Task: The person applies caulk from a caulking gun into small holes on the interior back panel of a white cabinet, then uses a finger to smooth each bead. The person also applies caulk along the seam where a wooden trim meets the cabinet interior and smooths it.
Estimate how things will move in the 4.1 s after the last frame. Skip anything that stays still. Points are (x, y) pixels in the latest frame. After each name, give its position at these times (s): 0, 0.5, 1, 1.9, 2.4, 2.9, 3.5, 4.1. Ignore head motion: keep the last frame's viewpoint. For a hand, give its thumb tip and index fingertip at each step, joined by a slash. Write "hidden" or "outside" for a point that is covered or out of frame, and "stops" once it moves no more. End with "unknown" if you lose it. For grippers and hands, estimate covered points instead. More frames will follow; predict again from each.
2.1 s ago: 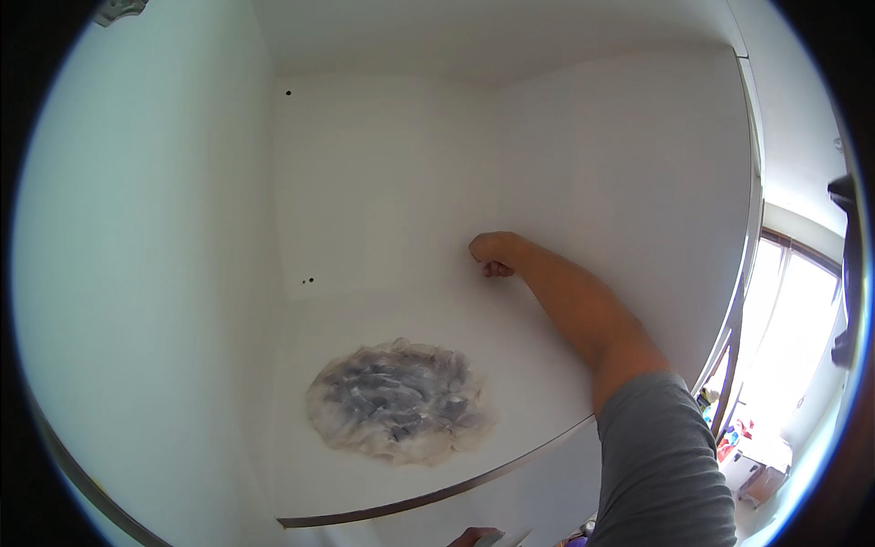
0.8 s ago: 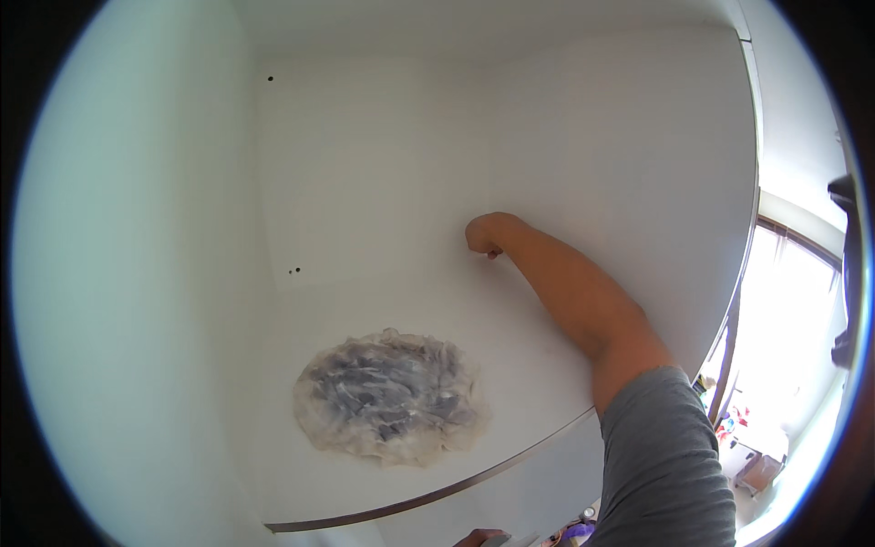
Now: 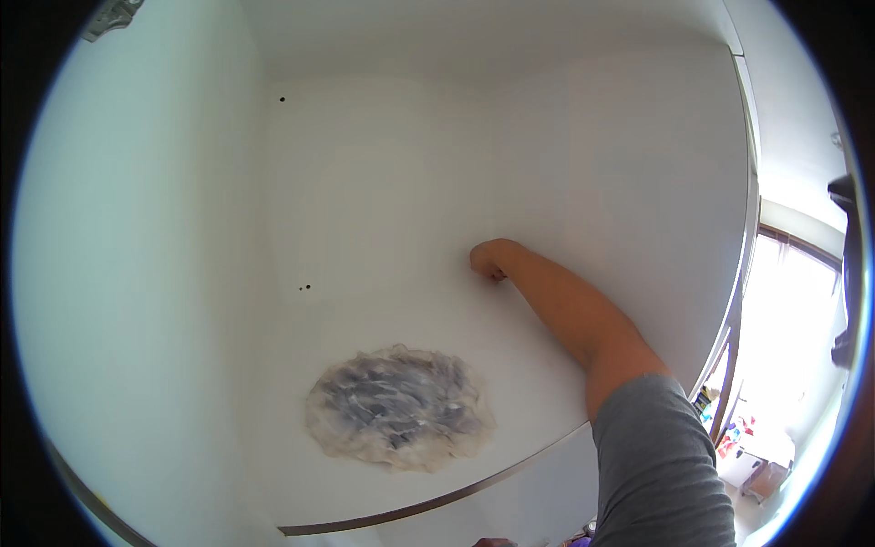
caulking gun with gray tube: hidden hidden outside outside outside outside (579, 522) (585, 515)
left hand: outside/(518, 545) outside outside outside outside unknown
right hand: (497, 273)/(501, 277) (488, 264)/(493, 271) (493, 266)/(496, 268) (449, 395)/(478, 380) (462, 370)/(496, 366) outside outside outside

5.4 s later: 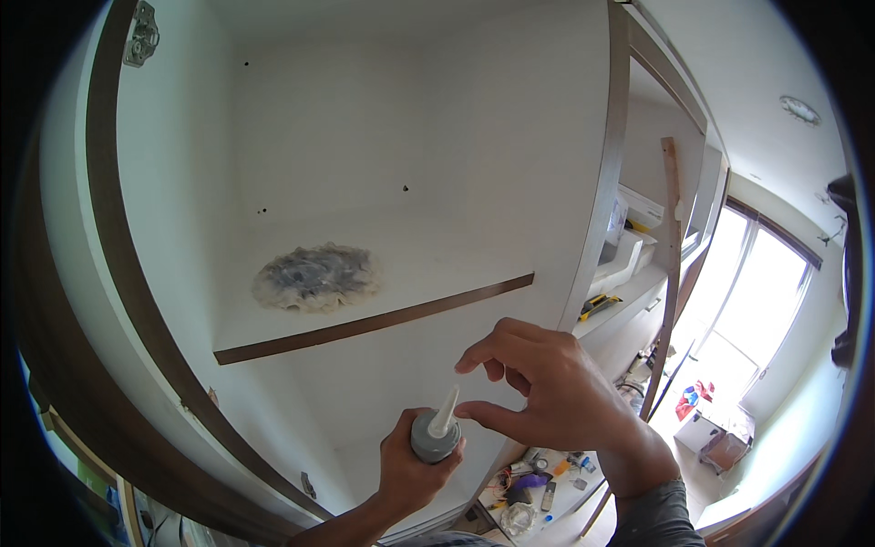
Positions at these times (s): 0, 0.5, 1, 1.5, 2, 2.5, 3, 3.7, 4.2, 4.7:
caulking gun with gray tube: (435, 436) (439, 431) (423, 439) (401, 438) (401, 434) (409, 446) (413, 457) (399, 438) (398, 453) (400, 458)
left hand: (465, 443)/(438, 421) (464, 440)/(441, 416) (451, 459)/(430, 435) (428, 457)/(412, 427) (429, 456)/(411, 426) (437, 466)/(415, 433) (438, 476)/(416, 441) (430, 463)/(410, 433) (426, 470)/(407, 434) (439, 475)/(421, 443)
right hand: (469, 413)/(473, 372) (455, 398)/(465, 371) (455, 198)/(437, 191) (434, 192)/(433, 199) (430, 197)/(436, 195) (440, 201)/(440, 204) (450, 211)/(458, 206) (429, 200)/(435, 197) (459, 208)/(464, 210) (341, 290)/(340, 276)

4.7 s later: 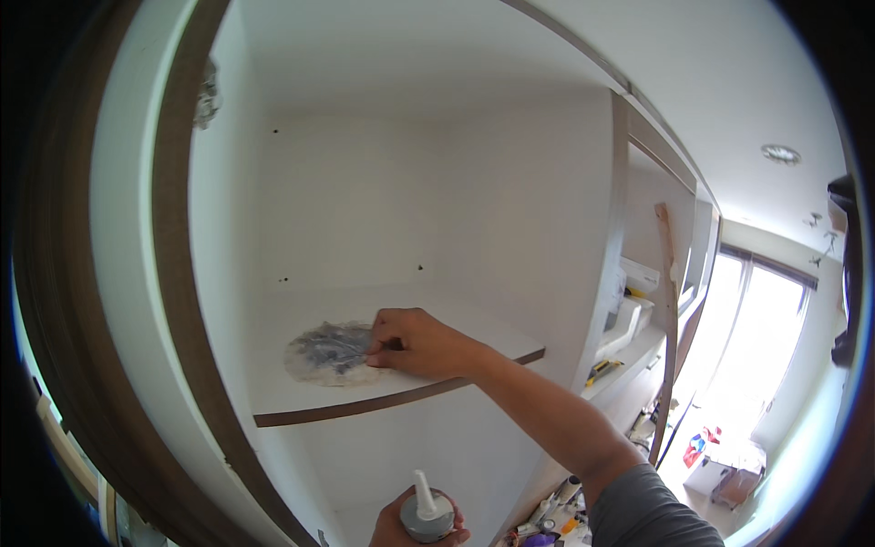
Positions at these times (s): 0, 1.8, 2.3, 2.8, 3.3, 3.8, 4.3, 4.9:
caulking gun with gray tube: (427, 517) (583, 482) (588, 486) (595, 489) (583, 493) (577, 493) (571, 495) (596, 492)
right hand: (370, 366)/(368, 352) (565, 521)/(557, 498) (571, 524)/(564, 501) (579, 524)/(573, 502) (571, 523)/(566, 510) (563, 524)/(560, 513) (558, 525)/(554, 514) (579, 520)/(577, 509)

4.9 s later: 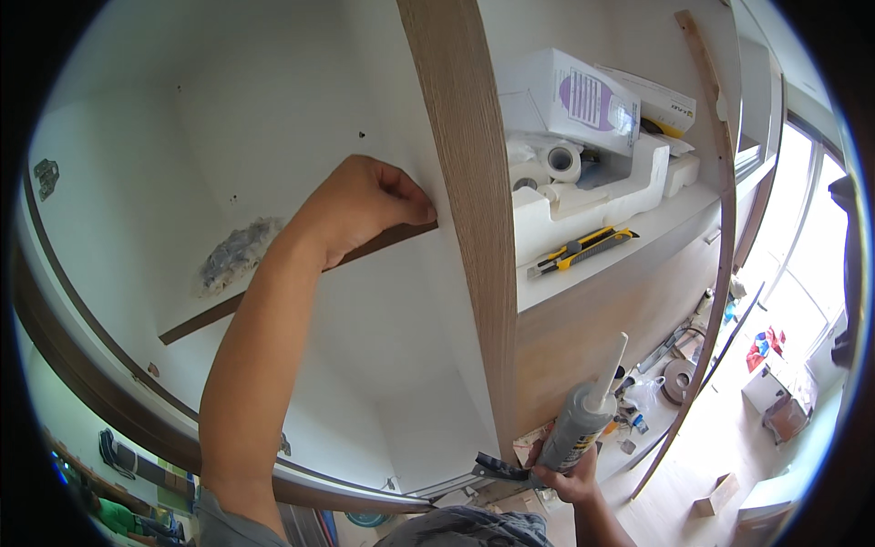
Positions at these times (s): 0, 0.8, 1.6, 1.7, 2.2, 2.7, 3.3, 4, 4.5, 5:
caulking gun with gray tube: (573, 432) (560, 432) (533, 431) (534, 432) (513, 430) (442, 451) (387, 481) (375, 469) (373, 462) (371, 457)
yellow and black utility knife: (582, 250) (582, 250) (582, 250) (582, 250) (582, 250) (582, 250) (582, 250) (590, 282) (457, 259) (461, 248)
left hand: (428, 216)/(420, 216) (428, 200)/(417, 205) (432, 226)/(422, 219) (431, 226)/(421, 219) (423, 221)/(425, 216) (459, 461)/(432, 421) (414, 489)/(386, 459) (401, 488)/(389, 459) stops
right hand: (535, 468)/(541, 449) (523, 474)/(531, 436) (502, 467)/(506, 452) (504, 467)/(508, 452) (492, 469)/(503, 436) (452, 486)/(459, 449) (588, 287)/(569, 245) (573, 312)/(593, 258) (452, 302)/(468, 246) (453, 281)/(473, 245)

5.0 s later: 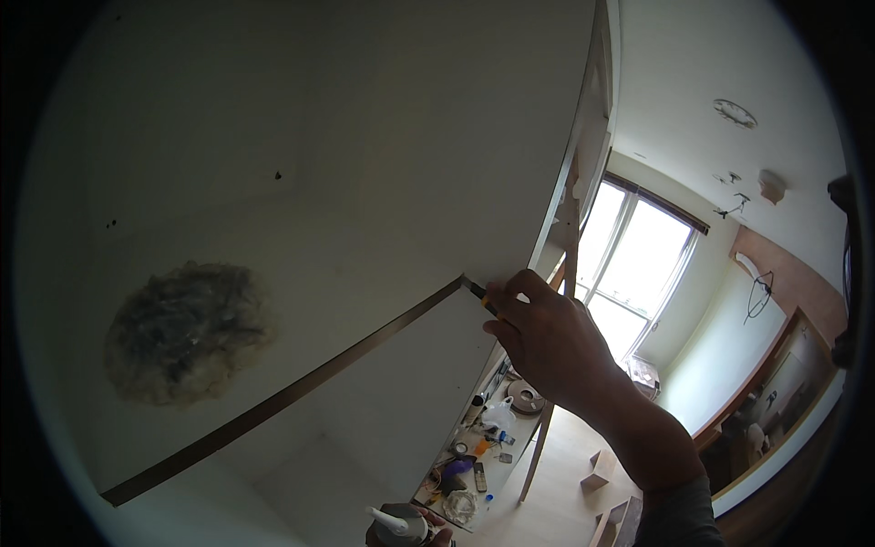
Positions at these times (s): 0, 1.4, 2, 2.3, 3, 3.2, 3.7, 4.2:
caulking gun with gray tube: (402, 528) (408, 535) (408, 531) (414, 535) (426, 540) (424, 539) (422, 538) (417, 540)
yellow and black utility knife: (489, 302) (482, 295) (485, 298) (478, 290) (486, 286) stops
left hand: (449, 530)/(431, 520) (452, 540)/(433, 529) (448, 536)/(432, 528) (457, 542)/(440, 530) (467, 546)/(440, 528) stops
right hand: (490, 328)/(493, 299) (487, 319)/(489, 297) (491, 318)/(491, 300) (488, 314)/(488, 295) (500, 294)/(482, 277) stops

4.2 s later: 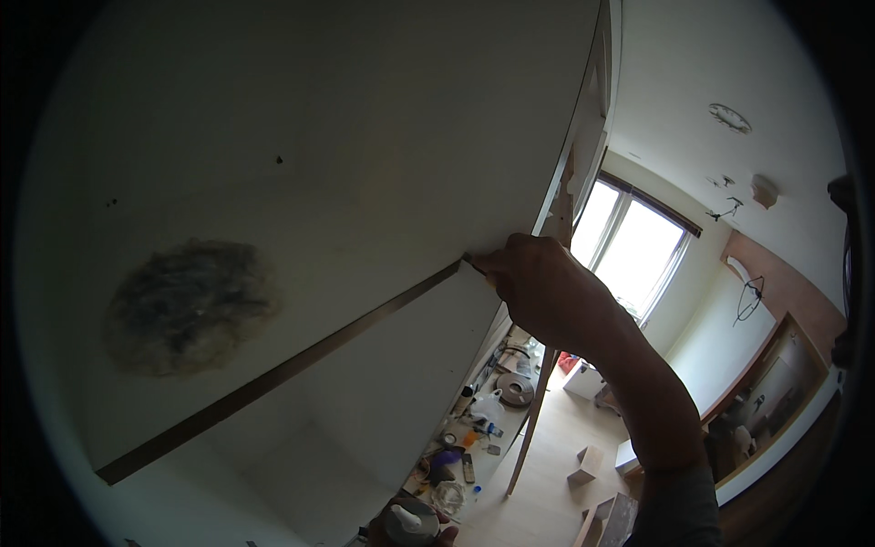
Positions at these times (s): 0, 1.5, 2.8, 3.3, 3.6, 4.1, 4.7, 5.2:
yellow and black utility knife: (481, 268) (471, 290) (466, 276) (467, 275) (473, 281) (468, 278) (467, 276) (479, 294)
left hand: (456, 531)/(430, 510) (438, 524)/(421, 513) (442, 526)/(427, 516) (439, 525)/(424, 512) (444, 522)/(425, 508) (443, 523)/(425, 512) (445, 528)/(428, 515) (449, 528)/(432, 510)
right hand: (495, 279)/(478, 266) (481, 306)/(480, 291) (476, 299)/(473, 275) (483, 305)/(477, 278) stops

